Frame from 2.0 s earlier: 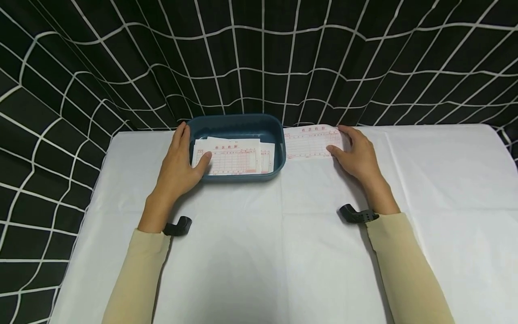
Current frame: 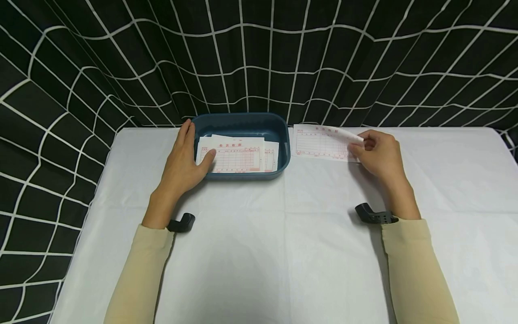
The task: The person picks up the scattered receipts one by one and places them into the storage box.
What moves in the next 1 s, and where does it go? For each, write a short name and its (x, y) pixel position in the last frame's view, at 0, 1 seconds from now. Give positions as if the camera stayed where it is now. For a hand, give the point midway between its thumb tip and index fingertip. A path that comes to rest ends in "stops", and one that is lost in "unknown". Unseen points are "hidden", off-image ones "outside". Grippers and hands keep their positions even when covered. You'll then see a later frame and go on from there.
white receipt with red print: (328, 142) (336, 127)
right hand: (356, 146) (369, 128)

